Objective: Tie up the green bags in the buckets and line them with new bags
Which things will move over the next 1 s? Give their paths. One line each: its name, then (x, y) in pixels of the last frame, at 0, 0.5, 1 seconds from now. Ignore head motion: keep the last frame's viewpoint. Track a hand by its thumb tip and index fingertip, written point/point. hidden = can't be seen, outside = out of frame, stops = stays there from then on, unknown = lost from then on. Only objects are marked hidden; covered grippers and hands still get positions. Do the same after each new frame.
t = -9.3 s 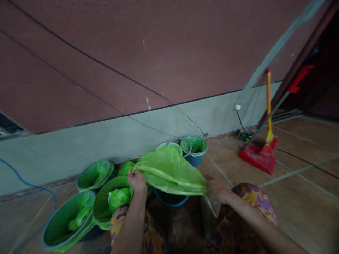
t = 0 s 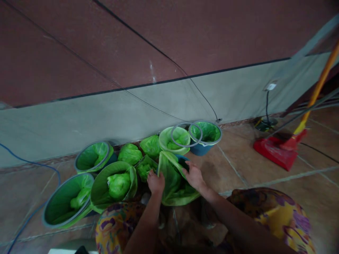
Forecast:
left hand: (159, 175)/(152, 172) (151, 175)/(154, 173) (163, 167)/(161, 160)
right hand: (184, 170)/(185, 164) (184, 158)/(182, 162) (183, 161)/(182, 155)

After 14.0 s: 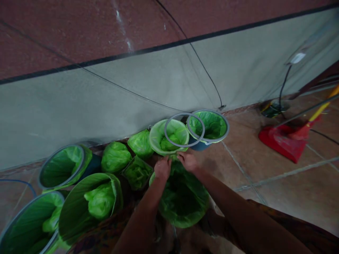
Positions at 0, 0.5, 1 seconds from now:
left hand: (169, 160)/(168, 157) (161, 171)/(161, 167) (174, 159)/(172, 154)

